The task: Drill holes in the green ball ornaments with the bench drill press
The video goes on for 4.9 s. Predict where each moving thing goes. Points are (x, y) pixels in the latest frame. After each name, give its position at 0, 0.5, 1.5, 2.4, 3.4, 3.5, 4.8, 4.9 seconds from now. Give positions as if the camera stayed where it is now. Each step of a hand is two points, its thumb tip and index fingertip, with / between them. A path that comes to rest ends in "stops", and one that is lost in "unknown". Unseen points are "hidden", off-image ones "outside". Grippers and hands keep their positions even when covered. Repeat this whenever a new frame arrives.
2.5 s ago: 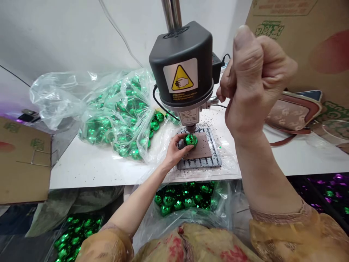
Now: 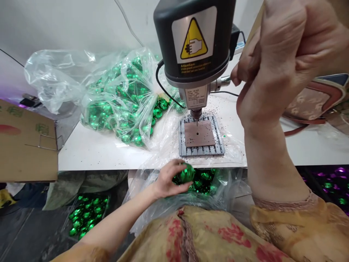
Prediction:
green faceted ball ornament: hidden hidden (171, 115) (197, 130) (198, 130) (198, 130) hidden hidden
left hand: (189, 182)/(187, 167) (178, 186)/(188, 184) (164, 108)/(168, 106) (201, 134)/(196, 123) (202, 134)/(196, 123) (202, 134)/(196, 123) (163, 116)/(164, 111) (165, 113)/(164, 109)

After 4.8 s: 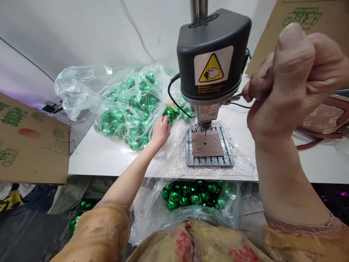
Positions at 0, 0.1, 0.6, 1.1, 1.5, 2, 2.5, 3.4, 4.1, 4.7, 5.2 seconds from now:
drill press feed lever: (242, 95) (242, 94) (246, 94) (247, 95) (248, 94) (245, 98) (242, 101) (241, 97) (243, 94) (245, 94) (249, 94)
green faceted ball ornament: (167, 119) (167, 118) (197, 133) (206, 135) (212, 138) (212, 138) (212, 137) hidden hidden hidden hidden
green faceted ball ornament: (171, 113) (171, 113) (171, 113) (171, 113) (171, 113) (171, 113) (171, 113) (171, 113) (171, 112) (192, 137) (202, 135)
left hand: (171, 125)/(173, 120) (173, 121)/(172, 118) (193, 133)/(188, 127) (205, 142)/(199, 131) (211, 145)/(203, 134) (211, 145)/(203, 134) (211, 144)/(203, 134) (186, 218)/(193, 206) (177, 116)/(177, 111) (192, 136)/(186, 131) (205, 140)/(198, 130)
right hand: (285, 33)/(274, 86) (289, 29)/(273, 85) (295, 33)/(276, 91) (296, 35)/(279, 92) (296, 35)/(279, 93) (276, 88)/(271, 123) (259, 113)/(265, 135) (314, 37)/(259, 72) (288, 41)/(271, 93) (292, 40)/(272, 96) (291, 40)/(273, 97)

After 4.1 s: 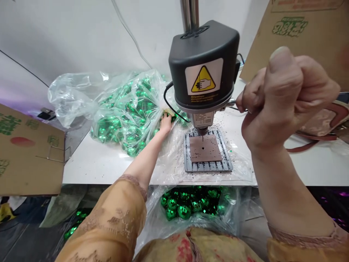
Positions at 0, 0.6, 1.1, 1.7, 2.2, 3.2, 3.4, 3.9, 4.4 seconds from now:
drill press feed lever: (236, 103) (238, 104) (242, 104) (242, 104) (245, 104) (238, 105) (238, 105) (237, 108) (238, 109)
green faceted ball ornament: (168, 117) (190, 143) (200, 141) (201, 140) (203, 144) (205, 145) stops
left hand: (175, 121)/(175, 115) (189, 142)/(184, 136) (203, 145)/(195, 135) (202, 144)/(196, 134) (206, 149)/(198, 137) (208, 152)/(200, 138) stops
right hand: (276, 55)/(263, 103) (280, 54)/(265, 106) (279, 55)/(266, 107) (286, 44)/(265, 105) (285, 50)/(272, 103) (269, 95)/(266, 128) (266, 99)/(266, 129) (258, 119)/(267, 138) (255, 116)/(261, 139)

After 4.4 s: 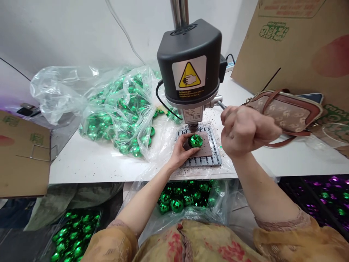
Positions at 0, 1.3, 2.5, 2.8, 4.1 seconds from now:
green faceted ball ornament: (151, 131) (144, 136) (185, 138) (191, 139) (195, 141)
left hand: (200, 148)/(193, 135) (152, 136)/(159, 132) (188, 140)/(182, 131) (195, 144)/(189, 133) (201, 147)/(193, 135)
right hand: (235, 112)/(243, 134) (251, 34)/(247, 83) (255, 34)/(242, 85) (256, 27)/(247, 85) (248, 94)/(247, 124)

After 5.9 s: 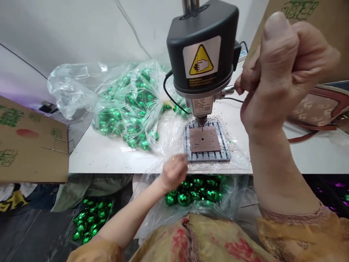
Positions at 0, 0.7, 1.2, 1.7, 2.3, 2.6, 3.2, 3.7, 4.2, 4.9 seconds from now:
drill press feed lever: (234, 89) (235, 86) (238, 89) (241, 86) (238, 88) (238, 90) (236, 94) (240, 87) (238, 90) (235, 88)
green faceted ball ornament: hidden (168, 122) (190, 130) (199, 132) (203, 135) (203, 135) (203, 135) (198, 137) hidden hidden
left hand: (185, 164)/(190, 163) (166, 116)/(167, 112) (191, 129)/(184, 126) (203, 136)/(195, 128) (208, 140)/(201, 129) (207, 141)/(201, 129) (208, 141)/(200, 129) (204, 140)/(194, 132) (207, 206)/(211, 193) (164, 120)/(166, 114)
right hand: (275, 19)/(266, 75) (280, 24)/(261, 85) (273, 22)/(266, 84) (279, 23)/(271, 84) (274, 49)/(263, 101) (264, 81)/(261, 114) (252, 98)/(258, 124) (269, 22)/(259, 84) (284, 20)/(272, 77) (275, 30)/(264, 88)

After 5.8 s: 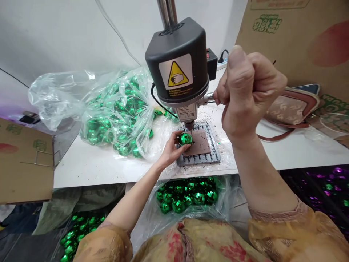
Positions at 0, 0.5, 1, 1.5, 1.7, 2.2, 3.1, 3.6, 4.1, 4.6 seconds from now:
green faceted ball ornament: (185, 139) (191, 139) (194, 140) (194, 139) (194, 139) (194, 139) (194, 139) (187, 151) hidden hidden
left hand: (191, 144)/(185, 132) (198, 143)/(192, 131) (199, 145)/(193, 132) (200, 143)/(191, 133) (200, 144)/(191, 133) (200, 143)/(191, 133) (200, 144)/(191, 133) (193, 156)/(186, 146) (197, 213)/(194, 201) (152, 137)/(157, 134)
right hand: (235, 49)/(239, 93) (236, 50)/(239, 93) (235, 50)/(239, 93) (234, 55)/(237, 96) (234, 74)/(237, 111) (231, 97)/(238, 123) (231, 77)/(233, 112) (219, 22)/(233, 73) (227, 27)/(233, 71) (230, 21)/(233, 74)

